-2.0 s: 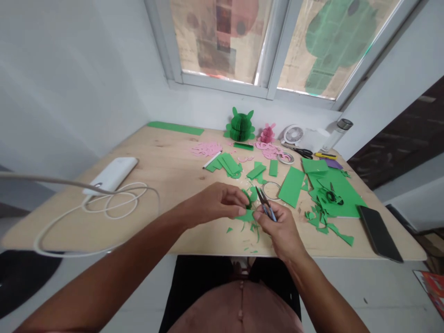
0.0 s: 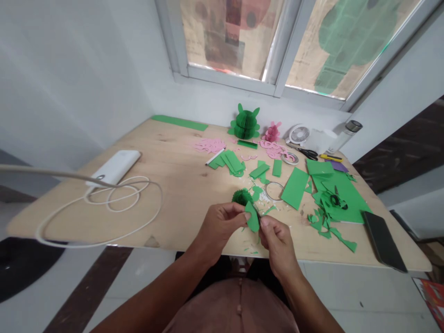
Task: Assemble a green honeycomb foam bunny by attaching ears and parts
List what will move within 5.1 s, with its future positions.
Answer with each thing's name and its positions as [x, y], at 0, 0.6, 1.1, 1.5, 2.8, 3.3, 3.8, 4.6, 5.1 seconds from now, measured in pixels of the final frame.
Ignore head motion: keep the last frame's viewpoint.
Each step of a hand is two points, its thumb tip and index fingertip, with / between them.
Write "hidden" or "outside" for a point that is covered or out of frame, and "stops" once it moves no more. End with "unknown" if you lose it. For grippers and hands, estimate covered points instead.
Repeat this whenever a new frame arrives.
blue-handled thread snips: [261, 220] [261, 220] [275, 211] [271, 212] [268, 219] [268, 222] [270, 217] [261, 221] [259, 216]
green foam ear piece: [252, 217] [251, 221] [253, 229] [252, 232] [248, 214] [248, 216] [244, 207] [246, 206] [248, 205]
left hand: [254, 215]/[252, 221] [253, 219]/[252, 225] [256, 226]/[252, 229] [254, 229]/[253, 233] [254, 218]/[249, 220] [255, 220]/[251, 223] [250, 210]/[247, 211] [253, 210]/[249, 211] [254, 210]/[251, 213]
right hand: [262, 219]/[265, 240] [264, 222]/[256, 236] [261, 219]/[260, 214] [258, 219]/[263, 224] [268, 220]/[263, 233] [267, 222]/[263, 238] [272, 219]/[261, 228] [264, 215]/[255, 233] [263, 213]/[256, 233]

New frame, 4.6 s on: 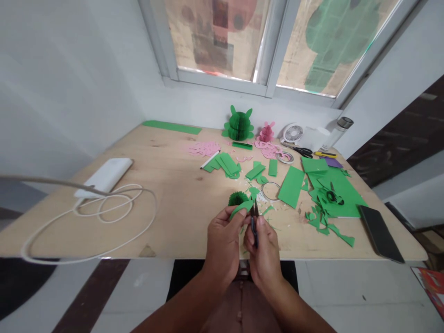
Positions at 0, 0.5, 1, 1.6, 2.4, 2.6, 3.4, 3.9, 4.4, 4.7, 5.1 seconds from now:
blue-handled thread snips: [255, 223] [254, 218] [269, 212] [274, 221] [284, 228] stops
green foam ear piece: [241, 208] [243, 207] [239, 205] [234, 208] [247, 222] [247, 220] [236, 233] [235, 232] [232, 232] [232, 223] [221, 188]
green foam ear piece: hidden hidden hidden hidden hidden hidden hidden hidden [234, 242] [241, 221] [254, 191]
left hand: [249, 212]/[244, 213] [250, 211]/[247, 214] [245, 208]/[241, 210] [240, 211]/[238, 213] [250, 233]/[252, 230] [243, 234]/[243, 224] [238, 243]/[240, 223] [233, 234]/[234, 238] [233, 241]/[233, 246] [232, 230]/[228, 236] [222, 193]/[222, 194]
right hand: [260, 216]/[253, 235] [259, 214]/[254, 234] [271, 212]/[261, 220] [273, 224]/[277, 219] [255, 218]/[256, 225] [254, 218]/[254, 224] [243, 233]/[244, 232] [241, 229]/[238, 236] [235, 236]/[242, 244] [243, 221]/[244, 230] [255, 193]/[257, 194]

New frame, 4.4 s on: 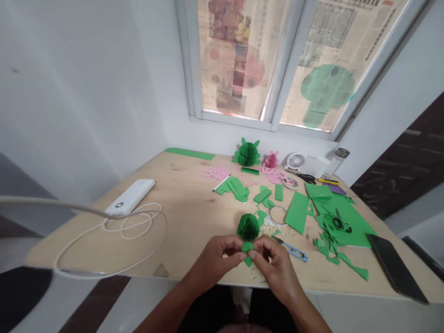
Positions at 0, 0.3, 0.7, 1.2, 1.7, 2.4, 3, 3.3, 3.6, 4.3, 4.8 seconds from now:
green foam ear piece: [247, 249] [246, 240] [236, 208] [236, 211] [239, 214] [242, 215] [240, 215] [242, 214] stops
green foam ear piece: [249, 258] [254, 239] [264, 212] [262, 212] [260, 213] [259, 215] stops
left hand: [248, 256]/[248, 262] [247, 247]/[242, 253] [236, 213]/[236, 214] [238, 217]/[237, 218] [240, 219]/[239, 219] [242, 220]/[242, 222] [241, 221]/[242, 219] [243, 220]/[244, 219] [243, 220]/[244, 220] [243, 218]/[246, 215] [242, 220]/[246, 214]
right hand: [249, 253]/[256, 262] [256, 239]/[257, 248] [265, 213]/[266, 215] [263, 213]/[264, 215] [260, 216]/[261, 215] [258, 219]/[258, 219] [258, 224]/[259, 221] stops

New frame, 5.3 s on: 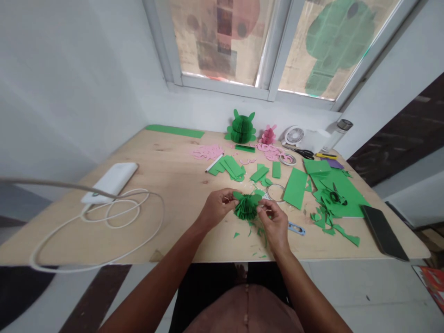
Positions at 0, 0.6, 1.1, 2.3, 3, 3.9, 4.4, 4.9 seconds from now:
green foam ear piece: [238, 196] [241, 200] [244, 203] [243, 199] [241, 199] [238, 200] stops
left hand: [238, 203]/[242, 199] [241, 206]/[244, 204] [242, 210]/[245, 207] [240, 207]/[241, 211] [238, 204]/[235, 212] [239, 206]/[239, 206] [239, 210]/[240, 205] [244, 215]/[241, 199]

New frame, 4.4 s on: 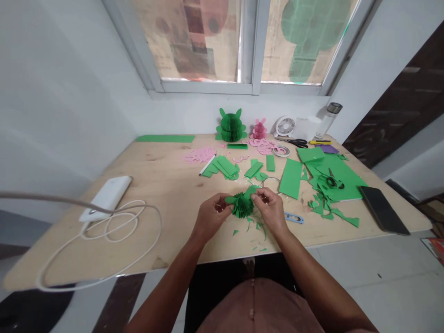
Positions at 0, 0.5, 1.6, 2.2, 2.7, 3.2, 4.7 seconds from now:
left hand: [233, 207]/[233, 202] [239, 211]/[235, 196] [241, 211]/[237, 197] [242, 211]/[238, 197] [243, 210]/[241, 197] [243, 209]/[242, 196] [248, 214]/[244, 193]

